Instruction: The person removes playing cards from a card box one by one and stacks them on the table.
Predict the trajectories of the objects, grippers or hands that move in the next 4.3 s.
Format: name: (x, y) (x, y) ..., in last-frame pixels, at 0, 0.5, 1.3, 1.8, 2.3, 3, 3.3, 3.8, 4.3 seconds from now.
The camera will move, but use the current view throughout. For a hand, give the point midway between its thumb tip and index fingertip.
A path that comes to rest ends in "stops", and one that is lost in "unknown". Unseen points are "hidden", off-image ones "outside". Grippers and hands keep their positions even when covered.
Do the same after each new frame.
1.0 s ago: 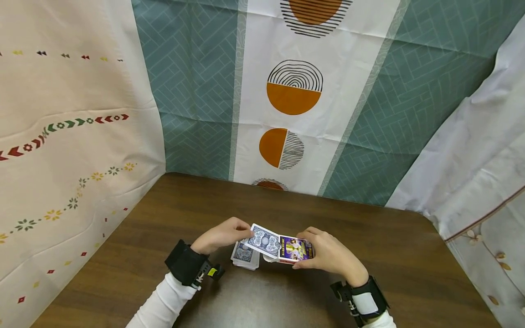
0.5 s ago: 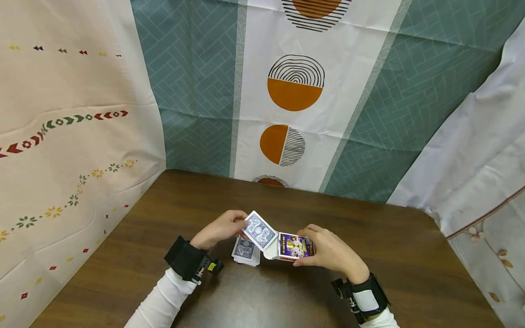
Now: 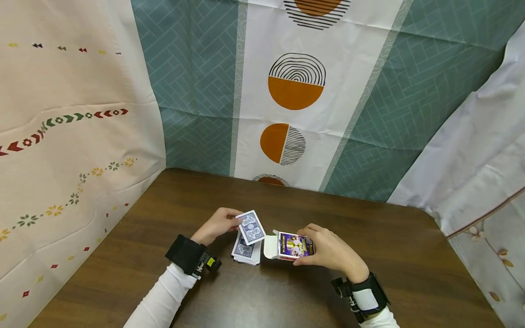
blue-backed playing card: (251, 227) (246, 240) (241, 241) (247, 242) (246, 250) stops
left hand: (240, 220) (237, 226) (235, 231) (237, 233) (244, 231) (271, 253) (272, 252) (269, 249) (252, 241)

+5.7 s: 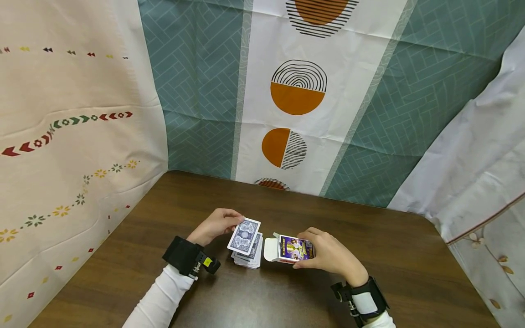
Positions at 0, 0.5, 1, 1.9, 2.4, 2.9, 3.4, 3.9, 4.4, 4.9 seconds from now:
blue-backed playing card: (244, 235) (247, 242) (245, 244) (245, 251) stops
blue-backed playing card: hidden hidden hidden hidden hidden hidden (272, 249) (272, 249) (271, 244) (261, 234)
left hand: (240, 220) (239, 227) (239, 230) (249, 233) (270, 255) (271, 256) (270, 256) (271, 254) (264, 247) (248, 231)

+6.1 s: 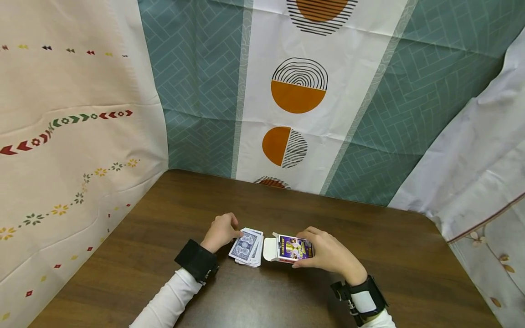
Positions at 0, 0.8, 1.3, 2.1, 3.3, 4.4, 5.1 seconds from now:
blue-backed playing card: hidden hidden (274, 246) (270, 240) (237, 239) (243, 245) (243, 249)
left hand: (237, 231) (272, 253) (272, 251) (259, 242) (235, 225) (240, 231) (271, 254)

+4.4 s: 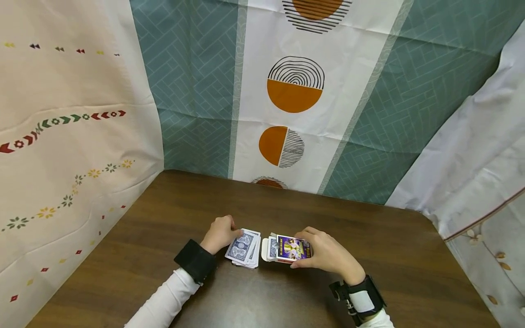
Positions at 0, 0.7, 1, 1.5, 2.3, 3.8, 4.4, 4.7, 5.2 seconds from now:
blue-backed playing card: (273, 248) (272, 248) (271, 246) (267, 244) (255, 236) (240, 247) hidden hidden hidden
left hand: (237, 232) (268, 255) (264, 253) (255, 249) (242, 230) (240, 235) (271, 252) stops

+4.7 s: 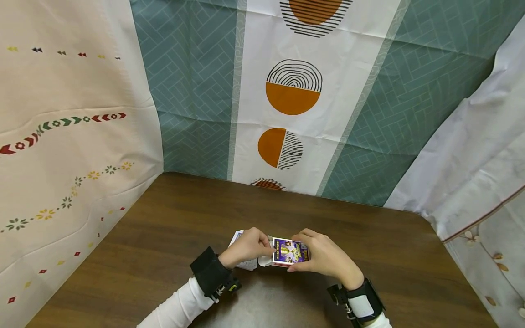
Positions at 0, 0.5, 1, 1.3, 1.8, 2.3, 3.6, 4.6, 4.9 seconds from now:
blue-backed playing card: hidden (273, 248) (268, 244) (261, 240) (257, 237) (248, 231) (238, 245) hidden hidden
left hand: (270, 255) (271, 252) (260, 248) (248, 240) (247, 227) (240, 220) (235, 231) (267, 253) (268, 253)

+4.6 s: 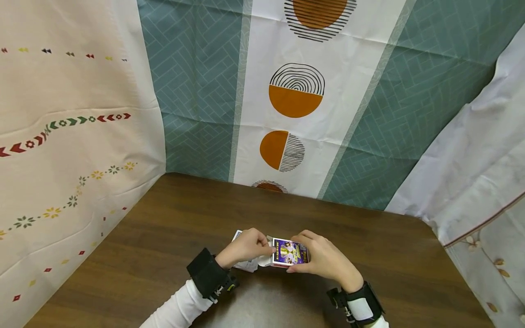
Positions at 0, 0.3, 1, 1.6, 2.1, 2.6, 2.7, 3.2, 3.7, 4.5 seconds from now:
blue-backed playing card: hidden hidden (270, 250) (267, 243) (264, 240) (253, 235) (246, 239) (238, 245) (240, 246) (247, 250)
left hand: (268, 254) (270, 254) (267, 250) (256, 245) (251, 241) (241, 227) (240, 227) (236, 233) (235, 236) (254, 235)

